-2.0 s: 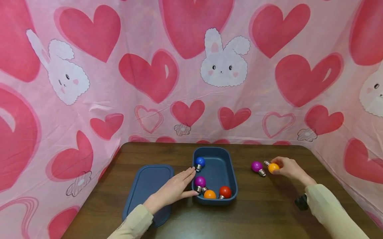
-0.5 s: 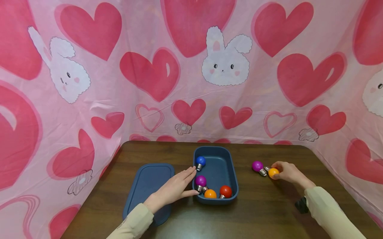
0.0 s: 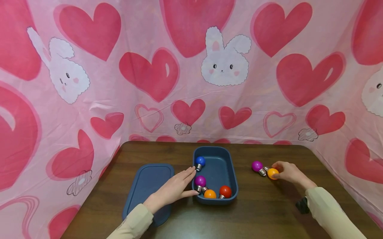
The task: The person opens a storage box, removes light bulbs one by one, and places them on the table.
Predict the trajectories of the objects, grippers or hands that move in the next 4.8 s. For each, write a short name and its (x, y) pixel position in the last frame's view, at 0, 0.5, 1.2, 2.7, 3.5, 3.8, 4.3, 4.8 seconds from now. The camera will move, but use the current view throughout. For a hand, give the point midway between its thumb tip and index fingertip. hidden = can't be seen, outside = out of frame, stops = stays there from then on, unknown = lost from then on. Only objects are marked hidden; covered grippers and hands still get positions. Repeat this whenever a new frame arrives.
right hand: (275, 174) (276, 171) (266, 166) (235, 176) (222, 184) (221, 189) (222, 194) (223, 194)

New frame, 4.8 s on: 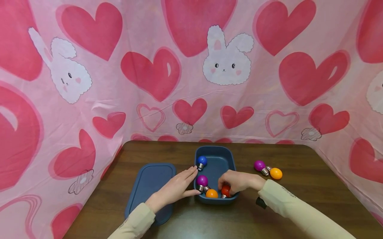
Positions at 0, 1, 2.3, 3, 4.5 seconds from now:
red light bulb: (226, 191) (227, 181) (251, 157) (273, 156) (287, 171)
right hand: (225, 195) (226, 186) (251, 159) (272, 157) (291, 170)

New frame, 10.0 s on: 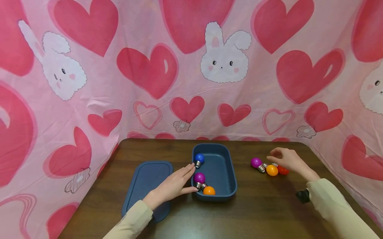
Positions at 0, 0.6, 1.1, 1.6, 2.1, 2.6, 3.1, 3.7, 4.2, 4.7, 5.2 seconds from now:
orange light bulb: (208, 191) (208, 191) (208, 191) (208, 191) (208, 191) (208, 189) (208, 189) (210, 188) (215, 184) (224, 172) (242, 160)
right hand: (272, 158) (251, 161) (239, 166) (227, 173) (215, 185) (210, 190) (208, 193) (210, 191) (214, 185) (224, 173) (243, 160)

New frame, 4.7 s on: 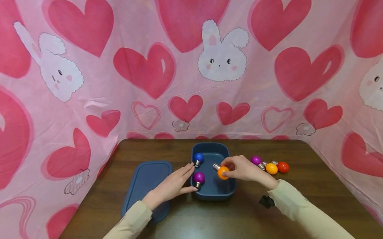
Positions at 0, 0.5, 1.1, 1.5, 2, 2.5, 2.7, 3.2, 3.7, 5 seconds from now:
orange light bulb: (223, 172) (241, 160) (259, 155) (271, 156) (283, 158) (293, 161) (295, 163) (296, 168) (295, 170) (294, 170)
right hand: (222, 173) (241, 160) (260, 156) (273, 157) (286, 158) (296, 161) (298, 163) (299, 168) (299, 170) (297, 165)

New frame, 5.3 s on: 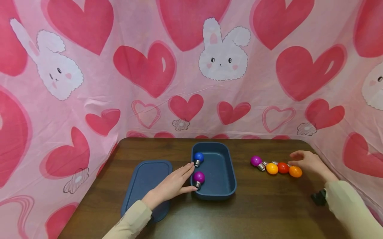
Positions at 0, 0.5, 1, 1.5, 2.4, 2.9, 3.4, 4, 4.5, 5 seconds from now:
purple light bulb: (199, 178) (199, 178) (199, 178) (199, 178) (199, 178) (199, 178) (199, 179) (209, 170) (224, 157) (242, 153)
right hand: (292, 162) (269, 157) (245, 157) (228, 162) (204, 174) (200, 179) (201, 180) (209, 170) (224, 157) (243, 154)

